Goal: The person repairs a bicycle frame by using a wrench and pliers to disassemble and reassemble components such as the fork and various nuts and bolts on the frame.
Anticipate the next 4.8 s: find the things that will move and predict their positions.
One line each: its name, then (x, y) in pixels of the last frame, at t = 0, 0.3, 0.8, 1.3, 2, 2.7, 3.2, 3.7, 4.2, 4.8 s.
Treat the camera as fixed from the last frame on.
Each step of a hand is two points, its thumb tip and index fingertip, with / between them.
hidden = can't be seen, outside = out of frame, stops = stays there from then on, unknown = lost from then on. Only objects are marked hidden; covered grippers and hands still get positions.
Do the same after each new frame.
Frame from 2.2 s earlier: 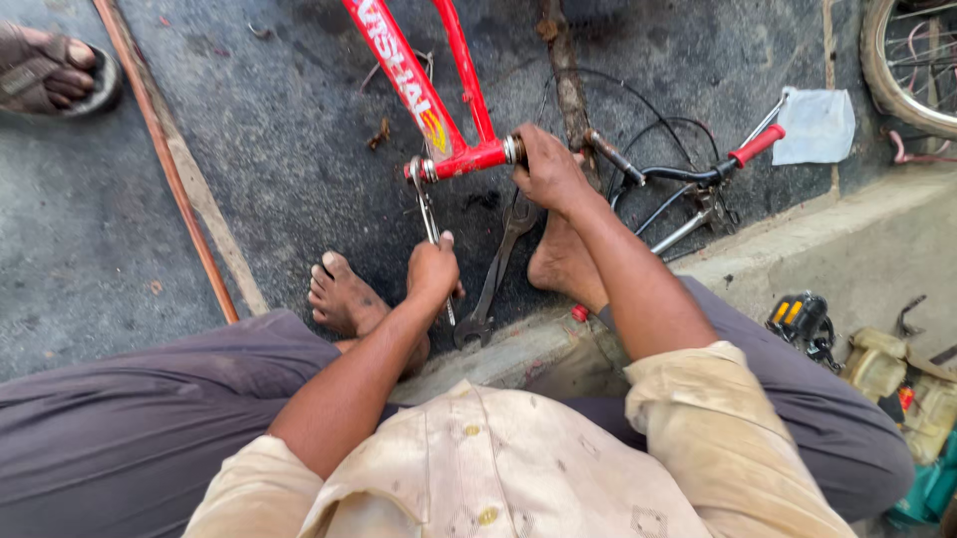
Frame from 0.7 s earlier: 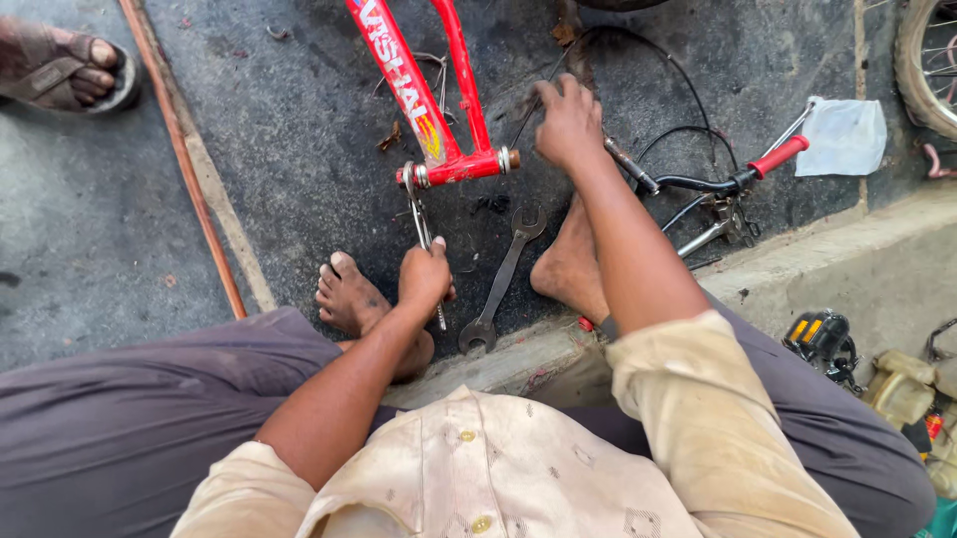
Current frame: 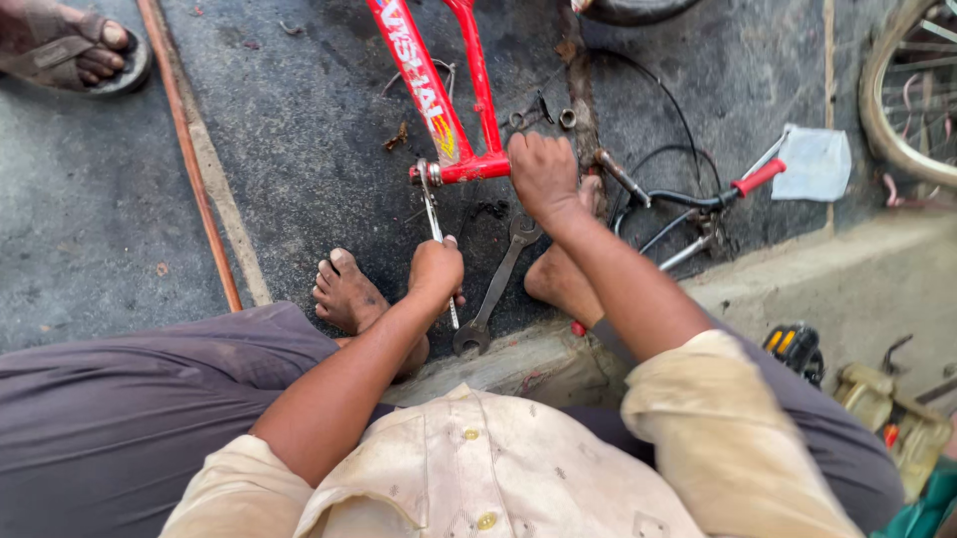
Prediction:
red bicycle frame: (446, 102) (443, 102) (448, 106) (444, 108) (437, 111) (436, 111) (433, 109) (438, 107) (448, 72) (430, 35)
silver pliers: (435, 224) (422, 223) (347, 212) stops
silver threaded headset ring: (513, 162) (509, 162) (516, 171) (512, 167) (506, 170) (505, 173) (504, 171) (510, 172) (532, 160) (534, 153)
left hand: (454, 234)/(460, 265) (443, 238)/(437, 248) (407, 186)/(395, 191) (426, 169)/(428, 169) (412, 153)/(414, 169) (408, 160)/(414, 172) (407, 159)/(412, 171) (419, 149)/(431, 179) (469, 156)/(472, 172) (475, 130)/(509, 146)
right hand: (518, 155)/(520, 153) (506, 172)/(516, 165) (516, 161)/(517, 165) (518, 164)/(514, 156) (512, 196)/(524, 167) (514, 199)/(528, 179) (507, 201)/(507, 160) (503, 198)/(520, 168) (535, 158)/(543, 168) (516, 136)/(559, 145)

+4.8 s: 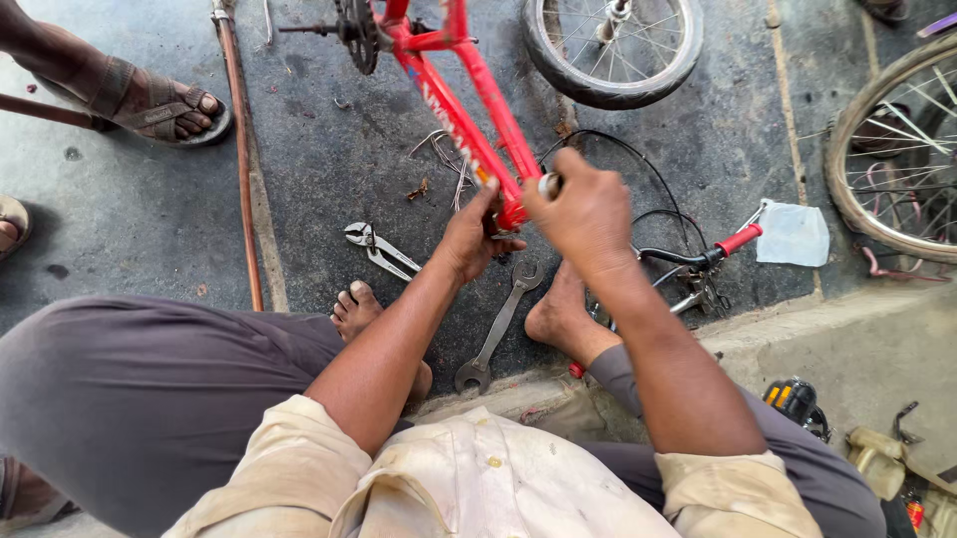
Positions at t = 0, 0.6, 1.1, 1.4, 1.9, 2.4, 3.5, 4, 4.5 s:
red bicycle frame: (464, 105) (432, 117) (441, 119) (439, 123) (437, 126) (438, 127) (443, 133) (440, 133) (446, 154)
silver threaded headset ring: (547, 185) (488, 209) (481, 217) (483, 215) (478, 212) (484, 211) (474, 217) (477, 213) (471, 220)
left hand: (489, 180)/(514, 197) (460, 176)/(485, 199) (459, 175)/(483, 200) (461, 177)/(486, 199) (463, 175)/(477, 208) (463, 175)/(480, 209) (465, 174)/(473, 215) (457, 173)/(478, 207) (448, 176)/(472, 203)
right hand: (529, 179)/(561, 188) (473, 224)/(491, 196) (481, 241)/(468, 207) (475, 238)/(474, 202) (466, 243)/(481, 189) (465, 236)/(485, 197) (472, 245)/(463, 193) (466, 236)/(482, 197) (476, 239)/(462, 206)

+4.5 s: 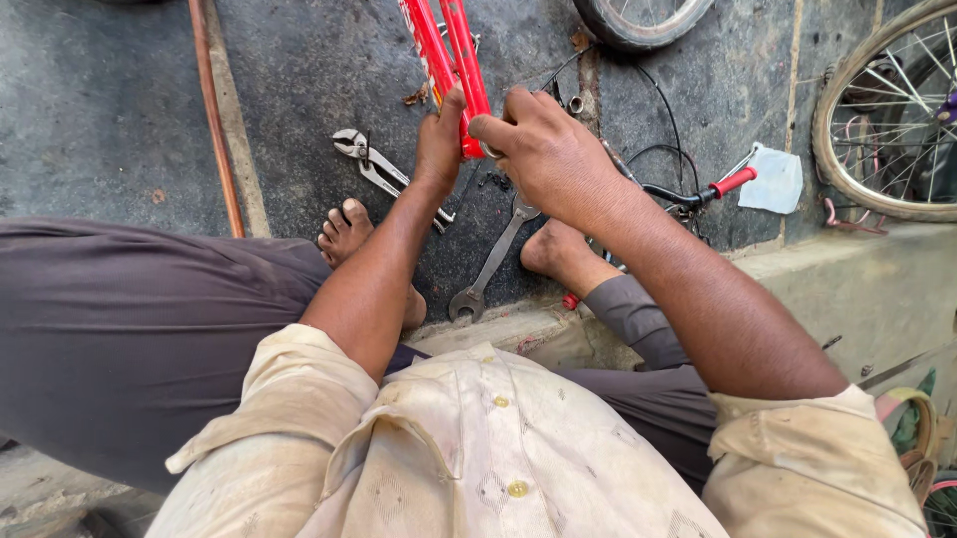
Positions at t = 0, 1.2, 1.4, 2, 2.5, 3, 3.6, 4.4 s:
red bicycle frame: (449, 63) (437, 93) (440, 106) (440, 126) (437, 136) (440, 111) (426, 63) (413, 14)
silver threaded headset ring: (490, 146) (465, 151) (460, 152) (450, 163) (443, 159) (448, 157) (443, 155) (438, 165)
bundle of pale wire scraps: hidden (536, 109) (536, 109) (536, 109) (536, 109) (536, 109) (536, 109) (576, 20)
left hand: (452, 90)/(474, 127) (431, 102)/(453, 129) (425, 103)/(446, 128) (425, 121)/(441, 122) (419, 119)/(440, 139) (428, 109)/(452, 141) (425, 90)/(446, 121) (421, 100)/(444, 139)
right hand: (494, 169)/(483, 127) (563, 190)/(563, 177) (504, 251)/(502, 239) (485, 221)/(492, 216) (425, 318)/(425, 315) (478, 213)/(485, 211) (536, 143)/(529, 135) (491, 102)/(475, 74)

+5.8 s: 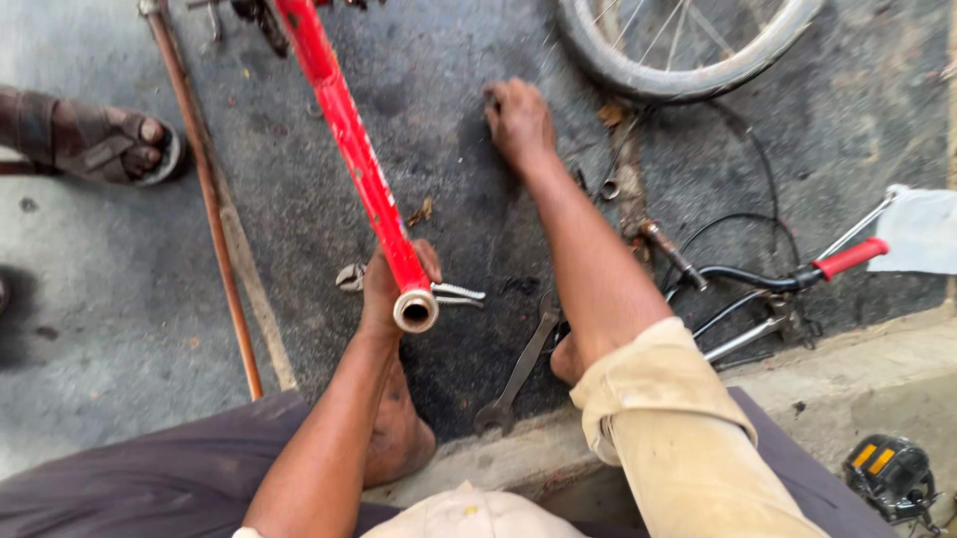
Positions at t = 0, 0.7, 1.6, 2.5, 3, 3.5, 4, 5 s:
red bicycle frame: (351, 142) (372, 199) (395, 215) (392, 218) (392, 199) (392, 206) (405, 192) (418, 189)
silver threaded headset ring: (416, 311) (417, 302) (429, 280) (429, 279) (429, 281) (432, 279) (450, 265) (430, 314)
left hand: (384, 249)/(427, 275) (385, 248)/(416, 236) (387, 233)/(434, 255) (385, 235)/(430, 256) (394, 234)/(433, 236) (391, 232)/(434, 247) (398, 219)/(434, 225) (426, 218)/(457, 237)
right hand: (489, 112)/(489, 99) (530, 258)/(540, 253) (536, 295)/(539, 278) (530, 286)/(534, 268) (522, 282)/(515, 272) (718, 201)/(719, 184) (471, 314)/(494, 271) (417, 338)/(416, 284)

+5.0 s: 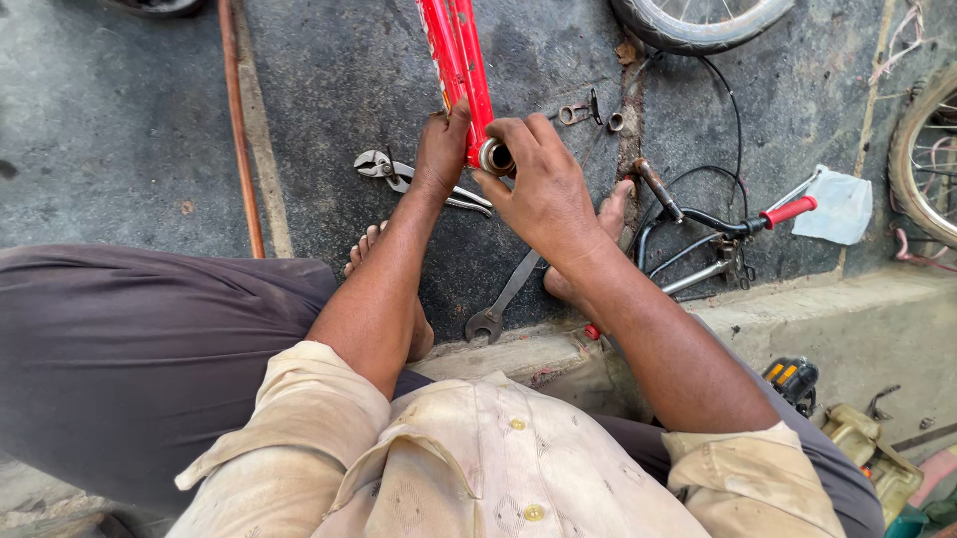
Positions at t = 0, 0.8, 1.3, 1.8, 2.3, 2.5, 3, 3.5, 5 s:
right hand: (476, 181)/(495, 122) (491, 174)/(485, 130) (484, 179)/(501, 128) (492, 174)/(490, 136) (488, 182)/(503, 124) (495, 174)/(489, 129) (486, 179)/(510, 130) (495, 182)/(491, 123) (493, 174)/(497, 132)

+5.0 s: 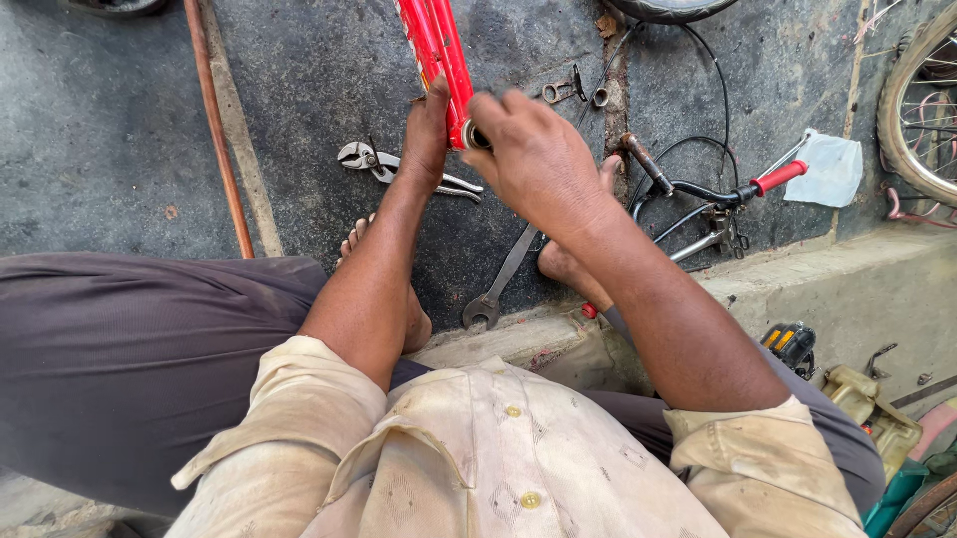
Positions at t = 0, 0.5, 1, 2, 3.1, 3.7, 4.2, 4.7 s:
red bicycle frame: (437, 60) (428, 42) (420, 5) (460, 31) (465, 61) stops
silver threaded headset ring: (474, 136) (480, 137) (483, 142) (491, 154) (497, 149) (501, 150) (504, 141) (499, 149)
left hand: (436, 76)/(465, 103) (432, 74)/(462, 99) (440, 83)/(456, 95) (472, 87)/(484, 110) (467, 80)/(491, 104) stops
right hand: (476, 160)/(478, 117) (483, 158)/(485, 109) (450, 161)/(448, 129) (488, 179)/(485, 130) (494, 175)/(490, 113) (495, 177)/(492, 121) (490, 173)/(510, 112) (498, 179)/(492, 109)

